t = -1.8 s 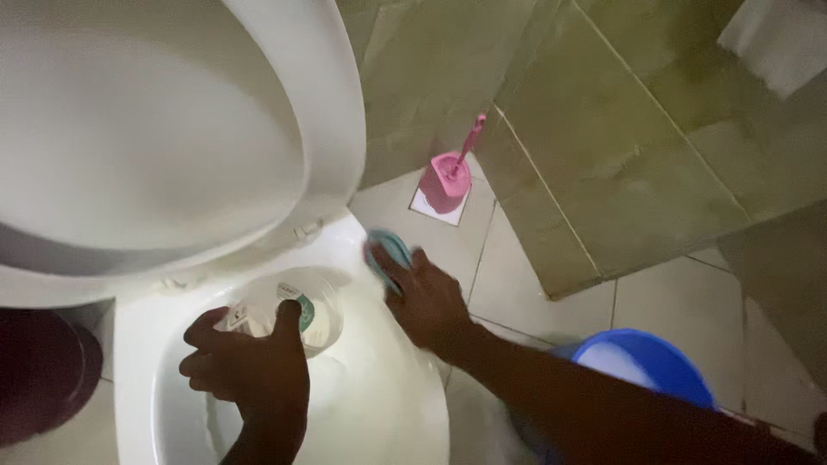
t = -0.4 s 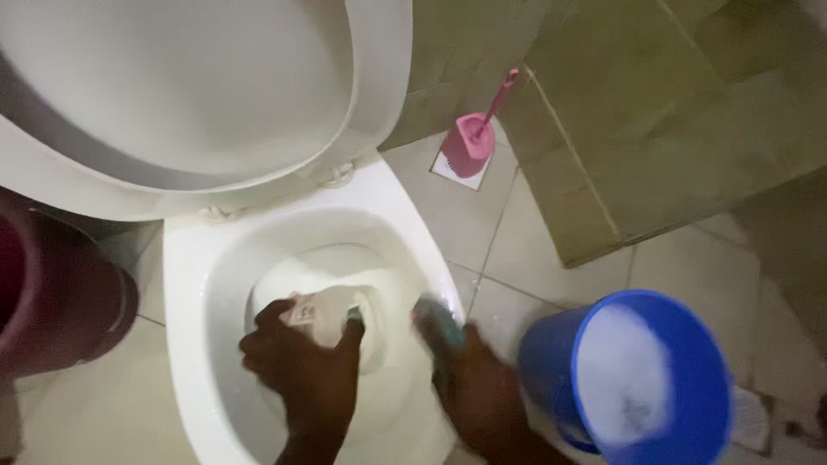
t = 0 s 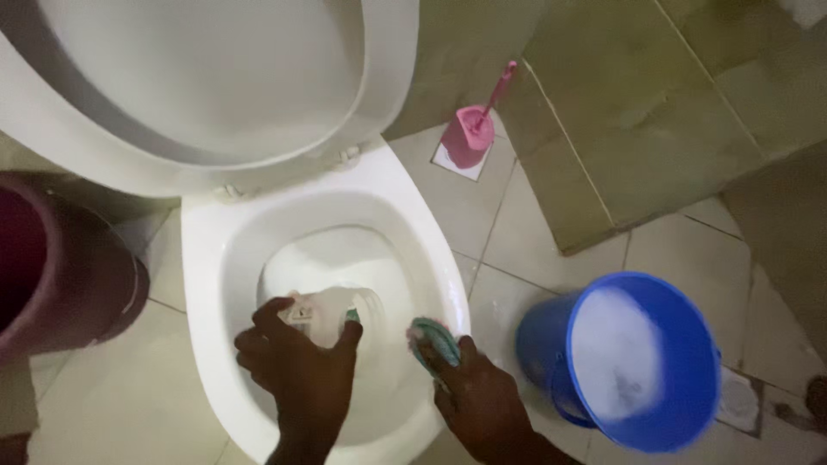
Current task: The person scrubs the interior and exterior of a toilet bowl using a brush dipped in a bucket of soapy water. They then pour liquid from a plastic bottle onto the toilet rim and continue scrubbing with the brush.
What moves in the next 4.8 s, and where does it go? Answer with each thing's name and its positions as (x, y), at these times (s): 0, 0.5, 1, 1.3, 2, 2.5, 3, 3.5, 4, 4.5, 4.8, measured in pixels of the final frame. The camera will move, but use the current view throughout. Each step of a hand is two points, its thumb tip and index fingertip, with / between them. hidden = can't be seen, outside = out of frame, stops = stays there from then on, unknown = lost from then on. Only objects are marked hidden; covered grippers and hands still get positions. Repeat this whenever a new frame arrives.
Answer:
teal scrub brush: (437, 346) (446, 311) (380, 437) (298, 441) (235, 351) (174, 312) (187, 276) (163, 235) (186, 251) (145, 306) (175, 368)
clear plastic bottle: (333, 323) (327, 358) (249, 399) (199, 432) (99, 404) (74, 390) (74, 344) (46, 348) (44, 341) (63, 348) (60, 378)
left hand: (356, 327)/(281, 300) (353, 366)/(269, 344) (287, 393)/(189, 391) (223, 430)/(117, 447) (127, 401)/outside (93, 388)/outside (92, 342)/outside (59, 343)/outside (74, 333)/outside (89, 341)/outside (94, 367)/outside
right hand: (445, 376)/(428, 316) (436, 367)/(424, 319) (402, 461)/(378, 390) outside/(280, 430) (247, 408)/(220, 347) (174, 367)/(151, 299) (197, 323)/(178, 269) (159, 284)/(144, 228) (195, 291)/(170, 240) (160, 336)/(137, 277) (190, 420)/(155, 354)

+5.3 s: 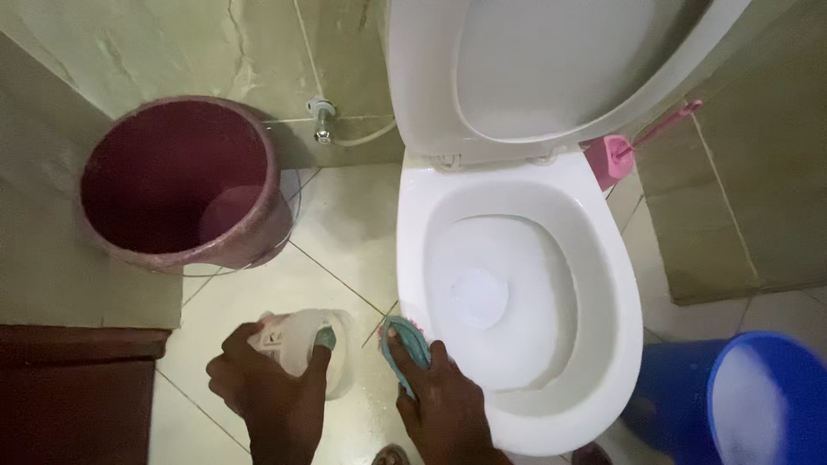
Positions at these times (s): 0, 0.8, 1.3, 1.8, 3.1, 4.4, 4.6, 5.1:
teal scrub brush: (404, 350) (599, 396) (564, 415) (640, 330) (608, 235) (584, 182) (561, 182) (587, 179)
clear plastic bottle: (304, 350) (417, 414) (506, 385) (550, 356) (580, 188) (523, 180) (516, 187) (523, 192)
left hand: (325, 349)/(246, 329) (429, 428)/(365, 371) (528, 390)/(461, 348) (570, 364)/(507, 320) (597, 192)/(547, 159) (540, 171)/(478, 170) (528, 181)/(467, 173) (545, 187)/(477, 175)
right hand: (399, 389)/(388, 318) (583, 440)/(589, 381) (571, 452)/(560, 384) (611, 373)/(631, 314) (591, 274)/(602, 233) (580, 218)/(580, 169) (561, 225)/(554, 182) (580, 213)/(584, 166)

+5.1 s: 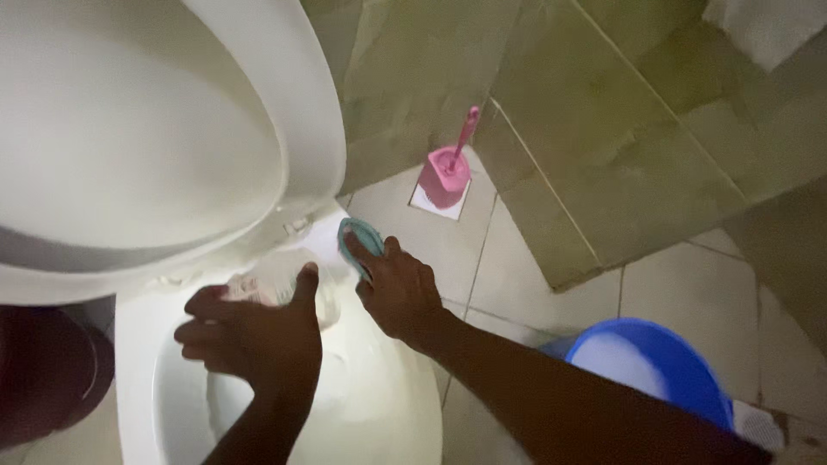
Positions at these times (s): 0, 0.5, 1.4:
teal scrub brush: (360, 245) (375, 317) (671, 435)
clear plastic bottle: (282, 291) (308, 324) (586, 363)
left hand: (310, 274)/(209, 298) (343, 312)/(244, 320) (607, 386)/(556, 335)
right hand: (364, 286)/(353, 232) (380, 363)/(364, 306) (669, 439)/(674, 408)

